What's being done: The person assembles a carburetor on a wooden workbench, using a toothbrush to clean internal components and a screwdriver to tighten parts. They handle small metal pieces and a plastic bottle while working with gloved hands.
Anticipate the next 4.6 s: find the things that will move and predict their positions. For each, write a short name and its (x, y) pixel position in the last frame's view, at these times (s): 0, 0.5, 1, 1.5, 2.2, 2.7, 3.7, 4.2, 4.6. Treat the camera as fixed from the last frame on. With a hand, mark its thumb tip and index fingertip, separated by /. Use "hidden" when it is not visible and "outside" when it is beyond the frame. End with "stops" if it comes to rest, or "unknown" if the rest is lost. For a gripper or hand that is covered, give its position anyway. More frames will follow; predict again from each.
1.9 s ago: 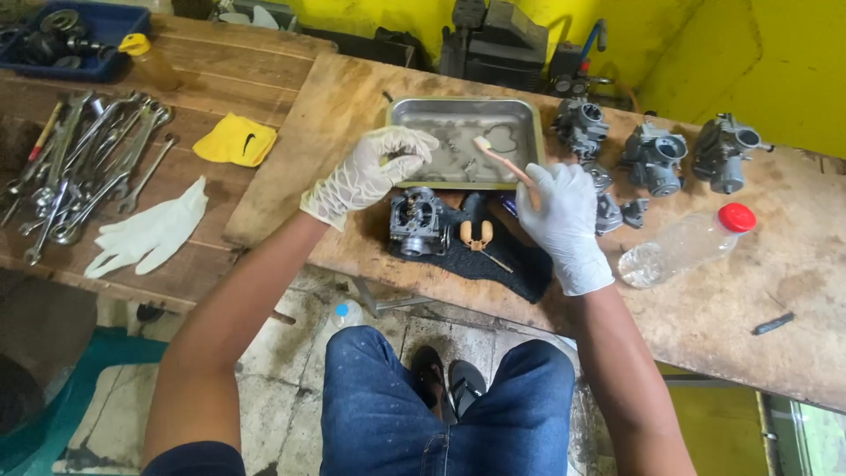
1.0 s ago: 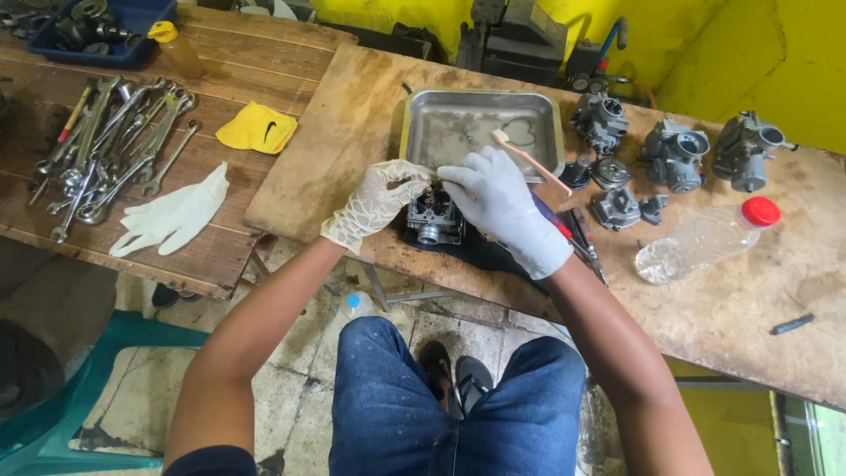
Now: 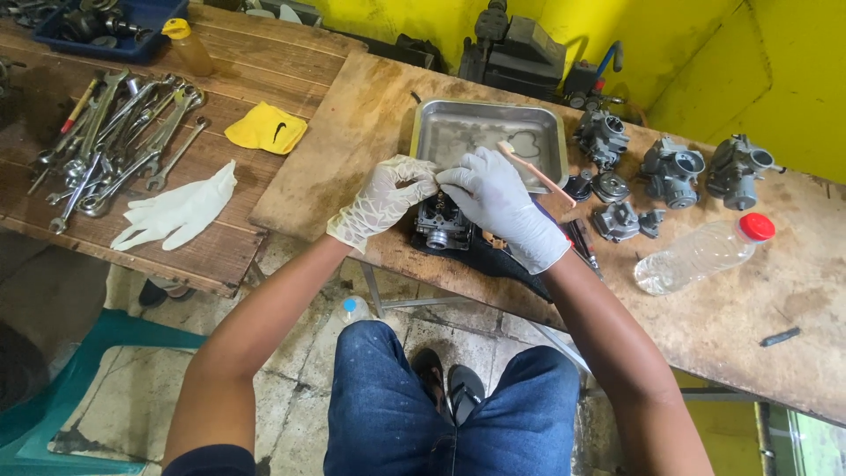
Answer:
tan carburetor float: (494, 239) (494, 239) (494, 239) (494, 239) (494, 239) (498, 234) (471, 215) (453, 201) (440, 195)
left hand: (439, 185)/(438, 178) (442, 182)/(437, 175) (419, 175)/(419, 161) (419, 179)/(419, 165) (411, 184)/(410, 175) (407, 194)/(409, 189) stops
right hand: (445, 189)/(444, 185) (441, 187)/(440, 182) (453, 191)/(456, 190) (459, 191)/(461, 190) (508, 217)/(488, 216) (520, 240)/(493, 223) (490, 238)/(482, 201) (451, 213)/(457, 183) (430, 214)/(444, 181)

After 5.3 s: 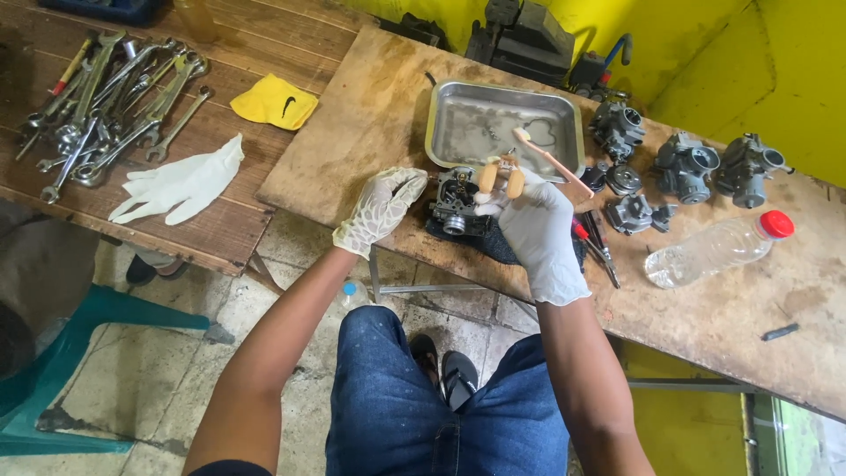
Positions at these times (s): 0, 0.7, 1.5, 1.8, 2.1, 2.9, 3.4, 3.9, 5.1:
tan carburetor float: (501, 178) (486, 180) (492, 181) (495, 177) (497, 176) (460, 187) stops
left hand: (421, 179)/(426, 175) (421, 178)/(427, 175) (423, 177)/(426, 176) (422, 178)/(427, 176) (422, 180)/(427, 175) (422, 179)/(427, 176) (422, 179)/(426, 176) (423, 178)/(426, 175) (425, 148)/(429, 145)
right hand: (520, 195)/(502, 163) (496, 182)/(497, 150) (496, 190)/(508, 160) (499, 187)/(510, 158) (492, 198)/(513, 154) (460, 208)/(475, 162) (470, 208)/(481, 159) (541, 185)/(544, 155) (562, 239)/(562, 216)

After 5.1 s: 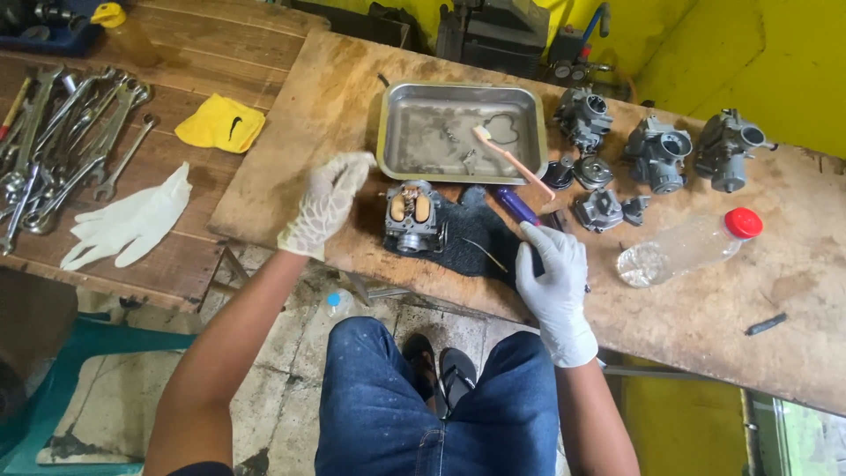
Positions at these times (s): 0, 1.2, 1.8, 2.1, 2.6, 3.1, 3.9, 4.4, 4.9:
small metal pin: hidden hidden hidden hidden hidden (476, 150) (437, 189) stops
left hand: (369, 167)/(374, 162) (478, 129)/(480, 124) (467, 122)/(462, 121) (436, 115)/(429, 112) (467, 138)/(460, 132) (478, 156)/(472, 145) (407, 171)/(416, 170) (400, 252)/(414, 166) (402, 235)/(408, 181)
right hand: (524, 249)/(520, 226) (523, 252)/(523, 232) (522, 253)/(522, 233) (519, 248)/(519, 226) (487, 146)/(486, 130) (477, 158)/(477, 154) (445, 192)/(442, 188) stops

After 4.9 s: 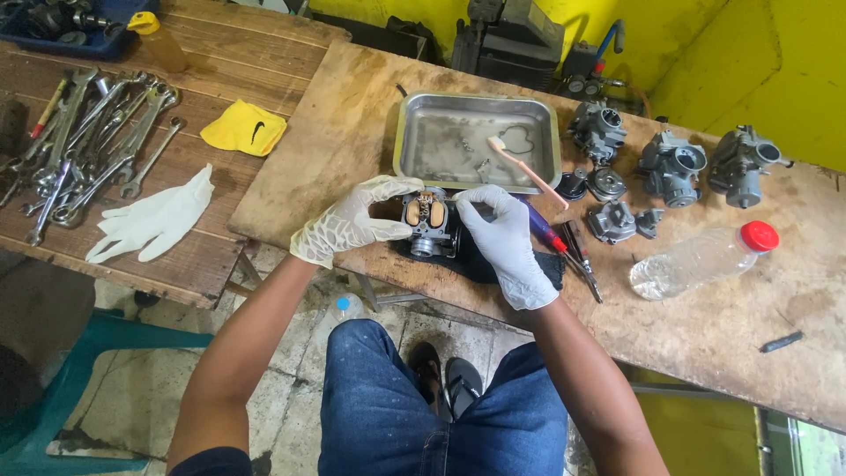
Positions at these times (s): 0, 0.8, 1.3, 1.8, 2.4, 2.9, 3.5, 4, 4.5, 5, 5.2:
tan carburetor float: (424, 212) (423, 209) (424, 209) (426, 209) (425, 210) (424, 209) (426, 209) (426, 208) (424, 208) (422, 200) (421, 191)
left hand: (414, 239)/(422, 186) (416, 228)/(417, 187) (417, 227)/(417, 191) (419, 227)/(418, 190) (428, 226)/(417, 195) (428, 231)/(416, 198) (417, 224)/(418, 192) (413, 221)/(418, 193) (412, 217)/(417, 191) (407, 198)/(417, 198) (405, 187)/(419, 197)
right hand: (459, 204)/(458, 198) (447, 219)/(442, 219) (447, 221)/(443, 219) (454, 209)/(451, 205) (450, 197)/(449, 193) stops

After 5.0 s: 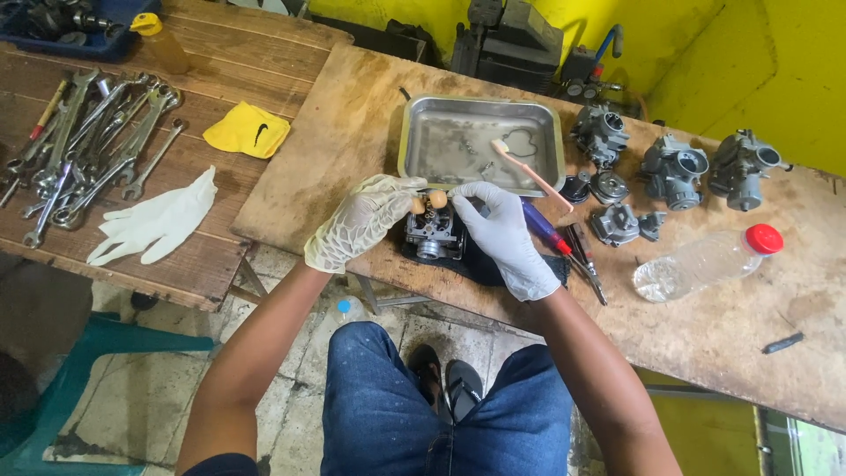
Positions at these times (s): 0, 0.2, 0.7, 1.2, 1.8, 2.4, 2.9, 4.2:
tan carburetor float: (428, 202) (428, 193) (434, 185) (440, 185) (443, 186) (432, 180) (428, 181) (431, 194)
left hand: (413, 200)/(423, 201) (411, 189)/(425, 199) (417, 179)/(432, 191) (428, 178)/(438, 174) (436, 182)/(442, 172) (429, 171)/(437, 170) (423, 170)/(431, 168) (421, 187)/(427, 182)

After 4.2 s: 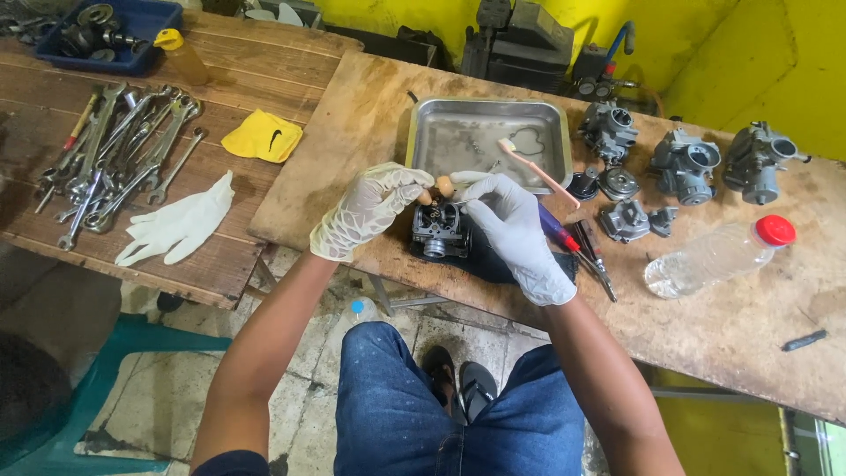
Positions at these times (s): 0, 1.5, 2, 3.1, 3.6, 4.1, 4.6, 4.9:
tan carburetor float: (435, 192) (436, 211) stops
left hand: (425, 185)/(431, 180) (436, 242)/(432, 179) (437, 239)/(431, 181) (424, 222)/(436, 185) stops

